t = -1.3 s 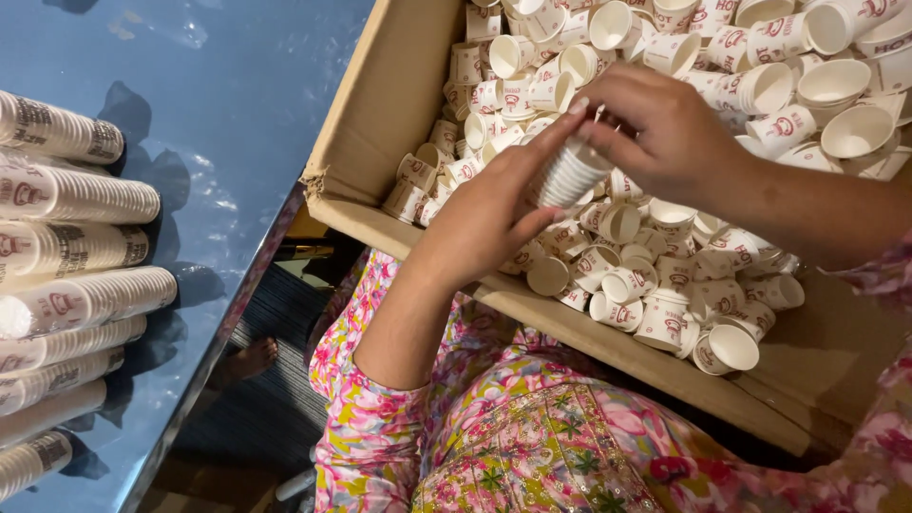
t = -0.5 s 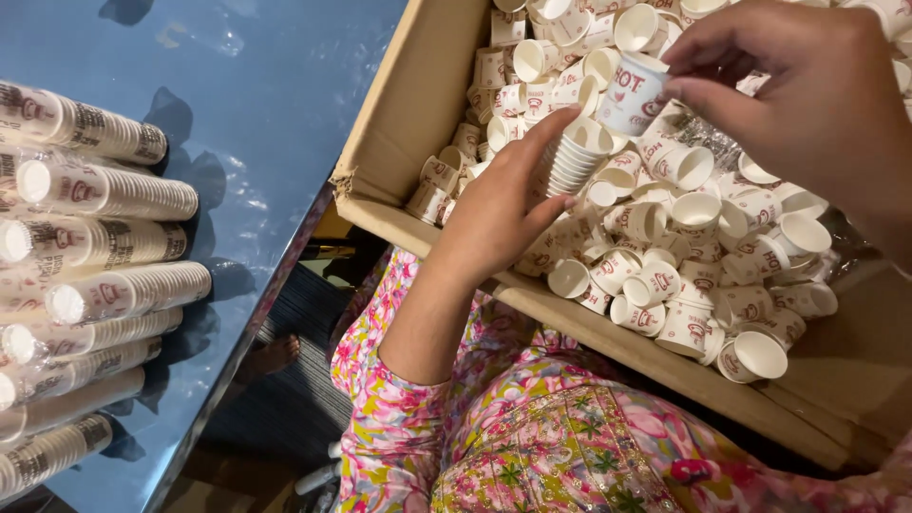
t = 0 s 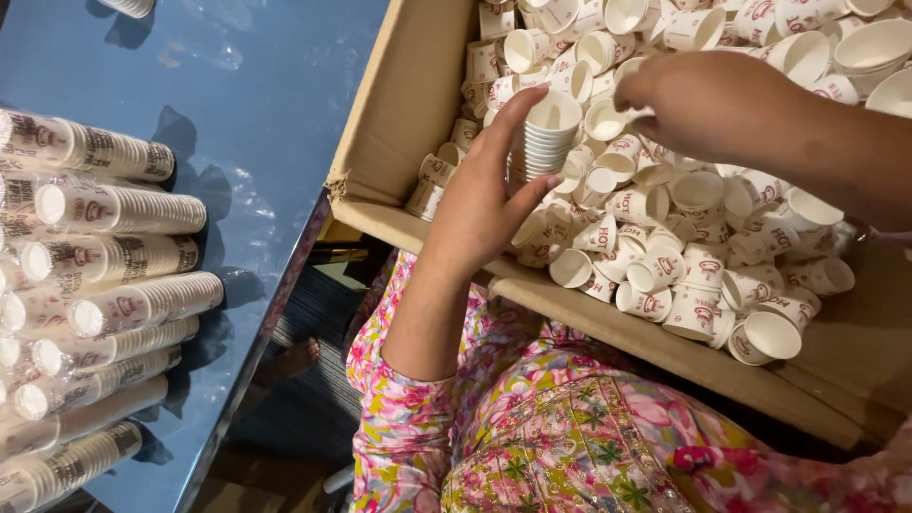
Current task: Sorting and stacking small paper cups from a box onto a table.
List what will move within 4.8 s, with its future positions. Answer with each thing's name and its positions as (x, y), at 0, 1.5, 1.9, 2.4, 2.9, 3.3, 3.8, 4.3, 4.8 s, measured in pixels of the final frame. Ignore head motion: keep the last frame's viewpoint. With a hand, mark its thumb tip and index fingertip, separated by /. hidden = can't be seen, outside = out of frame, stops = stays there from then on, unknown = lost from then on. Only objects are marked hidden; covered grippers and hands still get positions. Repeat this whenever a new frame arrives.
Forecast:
stack of nested white paper cups: (549, 138) (552, 154) (549, 151) (554, 157) (554, 150) (564, 163) (562, 164) (553, 156) (564, 158)
small white paper cup with red print: hidden hidden (588, 69) (562, 132) hidden hidden hidden hidden hidden
small white paper cup with red print: hidden hidden hidden hidden hidden hidden (636, 132) (596, 68) hidden
left hand: (558, 182)/(538, 88) (553, 203)/(544, 105) (552, 195)/(533, 97) (559, 205)/(544, 106) (557, 197)/(538, 99) (553, 213)/(553, 111) (556, 212)/(542, 99) (551, 203)/(502, 88) (557, 214)/(556, 104)
right hand: (637, 129)/(626, 104) (602, 145)/(584, 122) (630, 53)/(632, 39) (603, 158)/(586, 142) (664, 125)/(647, 126) (673, 79)/(649, 70) (669, 146)/(651, 141) (640, 81)/(635, 56) (646, 154)/(613, 159)

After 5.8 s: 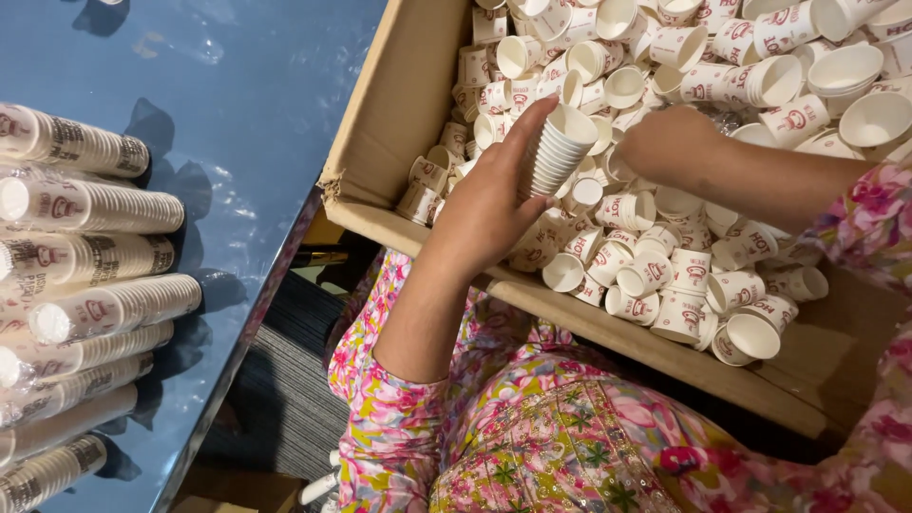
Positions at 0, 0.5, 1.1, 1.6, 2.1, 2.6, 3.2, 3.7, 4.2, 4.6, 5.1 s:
stack of nested white paper cups: (560, 152) (574, 163) (554, 137) (553, 135) (571, 150) (578, 146) (561, 127) (569, 133) (560, 124) (535, 120) (512, 104)
small white paper cup with red print: (618, 162) (602, 115) hidden hidden hidden hidden hidden hidden hidden hidden hidden
small white paper cup with red print: hidden hidden hidden (637, 157) (668, 86) hidden hidden hidden hidden hidden hidden
left hand: (554, 205)/(550, 96) (571, 211)/(560, 91) (554, 183)/(535, 87) (552, 183)/(533, 86) (558, 201)/(561, 102) (566, 203)/(558, 93) (553, 179)/(527, 87) (556, 188)/(540, 110) (570, 186)/(528, 85) (557, 181)/(498, 77) (538, 156)/(470, 68)
right hand: (646, 163)/(637, 169) (651, 127)/(635, 109) (613, 135)/(617, 126) (647, 132)/(646, 122) (693, 48)/(682, 44) (595, 108)/(589, 81) (594, 215)/(580, 204) (648, 120)/(616, 65) (599, 156)/(581, 45) (602, 123)/(588, 32) (577, 182)/(560, 164)

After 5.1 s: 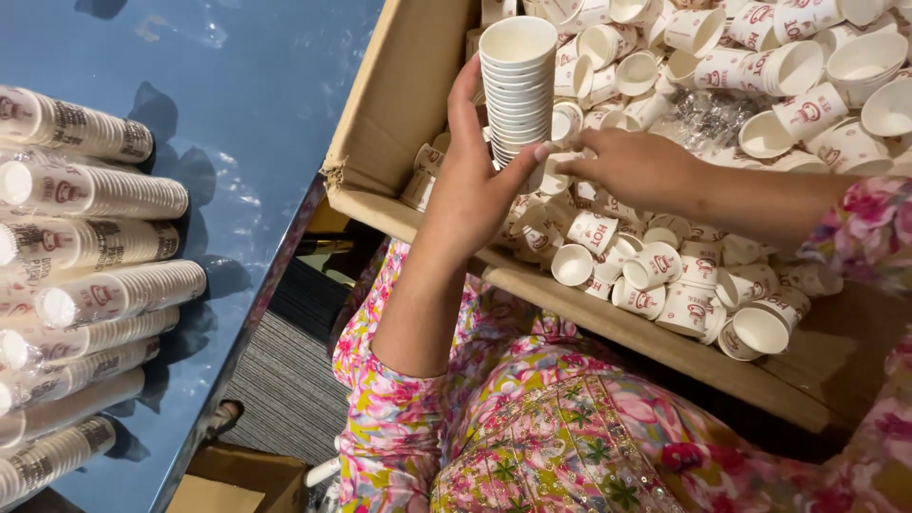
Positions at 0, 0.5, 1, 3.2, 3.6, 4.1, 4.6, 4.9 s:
stack of nested white paper cups: (519, 94) (536, 101) (555, 118) hidden outside (317, 196) (256, 382) (291, 445)
clear printed plastic sleeve: (708, 120) (708, 120) (708, 120) (707, 113) (501, 148) (171, 479) (292, 500) (314, 484)
small white paper cup with red print: (561, 171) (580, 161) (611, 48) hidden hidden hidden hidden hidden
left hand: (545, 148)/(475, 56) (553, 160)/(486, 63) (557, 182)/(531, 106) (660, 112)/(658, 105) (466, 159)/(454, 131) (228, 497)/(199, 501) (310, 437)/(299, 456) (326, 416)/(310, 431)
right hand: (585, 174)/(567, 156) (592, 187)/(595, 164) (682, 33)/(668, 23) unknown

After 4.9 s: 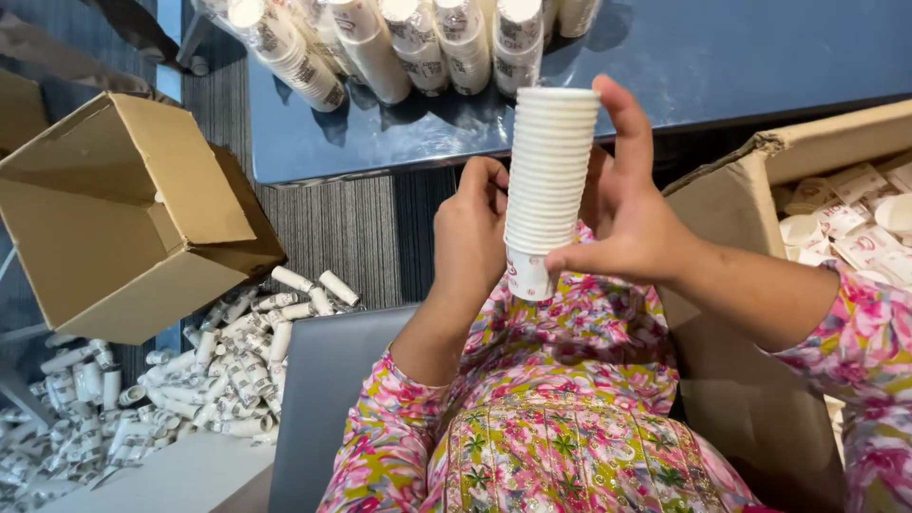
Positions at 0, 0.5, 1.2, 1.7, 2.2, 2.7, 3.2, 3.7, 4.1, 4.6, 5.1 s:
stack of nested white paper cups: (547, 188) (611, 137) (589, 143) (606, 151) (633, 143) (578, 187) (551, 201) (575, 216) (601, 197) (573, 215) (550, 235)
clear printed plastic sleeve: (533, 235) (545, 249) (545, 258) (524, 247) (529, 234) (518, 244) (484, 256) (516, 302) (522, 260) hidden hidden
left hand: (524, 192)/(500, 184) (531, 206)/(517, 190) (514, 226)/(507, 199) (518, 215)/(501, 187) (558, 247)/(517, 174) (565, 260)/(527, 172) (538, 267)/(506, 191) (551, 271)/(532, 187) (571, 289)/(533, 173) (572, 285)/(536, 175) (575, 285)/(523, 172)
right hand: (551, 260)/(609, 82) (579, 220)/(695, 74) (570, 238)/(672, 84) (580, 232)/(683, 122) (599, 240)/(623, 115) (606, 256)/(646, 157) (590, 256)/(595, 172) (586, 268)/(596, 186) (599, 252)/(635, 166) (589, 265)/(584, 188) (595, 275)/(543, 208)

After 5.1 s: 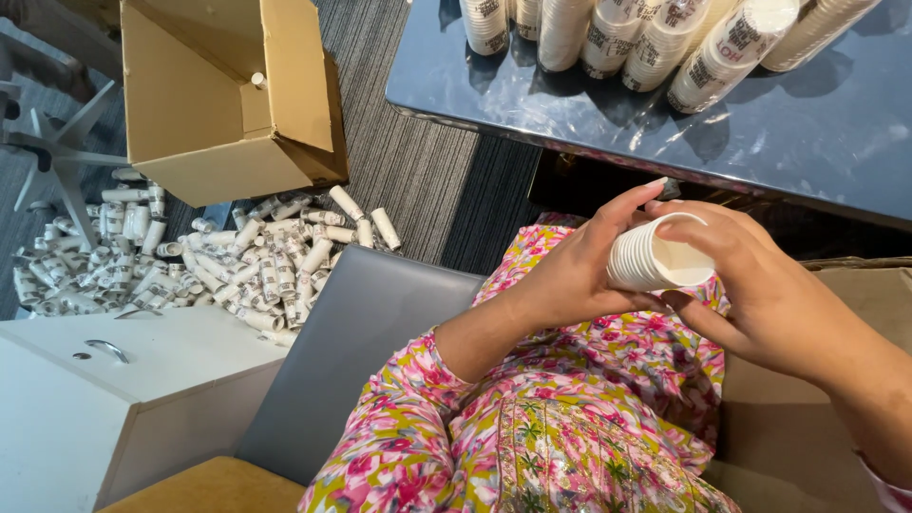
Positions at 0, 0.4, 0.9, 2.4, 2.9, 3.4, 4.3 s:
stack of nested white paper cups: (656, 255) (643, 266) (637, 252) (637, 252) (638, 248) (657, 258) (632, 251)
clear printed plastic sleeve: hidden hidden (619, 247) (666, 218) (621, 198) (629, 268) (653, 225)
left hand: (658, 311)/(655, 185) (660, 329)/(649, 184) (657, 285)/(641, 180) (659, 298)/(654, 234) (637, 287)/(666, 231) (656, 298)/(665, 225) (648, 292)/(646, 204)
right hand: (682, 308)/(666, 226) (676, 306)/(652, 240) (690, 289)/(677, 225) (679, 251)/(676, 244) (678, 248)/(674, 232) (698, 238)/(688, 226) (674, 253)/(670, 236)

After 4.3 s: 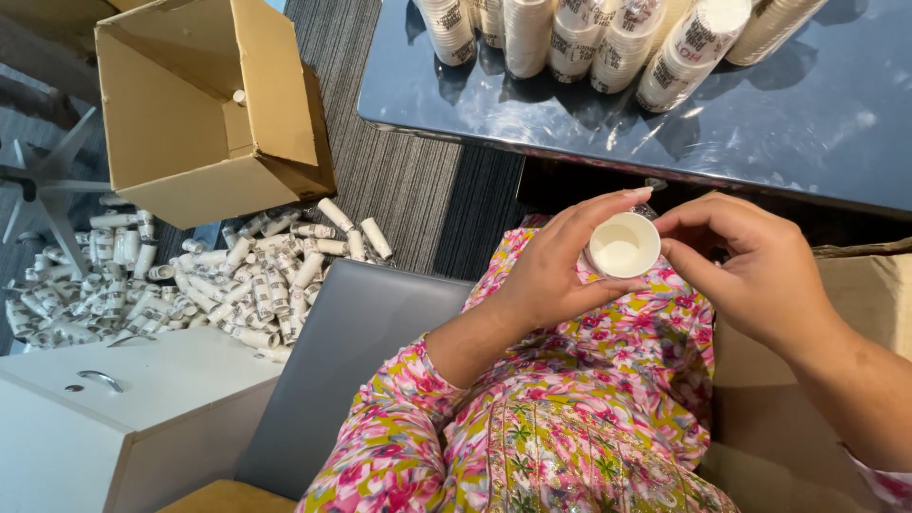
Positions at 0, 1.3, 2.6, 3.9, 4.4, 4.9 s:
stack of nested white paper cups: (623, 245) (645, 260) (618, 241) (628, 236) (619, 257) (618, 245)
clear printed plastic sleeve: (644, 218) (622, 264) (609, 255) (633, 226) (600, 282) (605, 251)
left hand: (641, 286)/(635, 198) (656, 306)/(654, 216) (608, 232)/(631, 204) (627, 255)/(641, 209) (620, 248)/(642, 220) (632, 264)/(634, 205)
right hand: (667, 245)/(663, 228) (692, 223)/(697, 209) (657, 262)/(666, 238) (667, 258)/(668, 238) (665, 263)/(664, 243) (670, 253)/(676, 238)

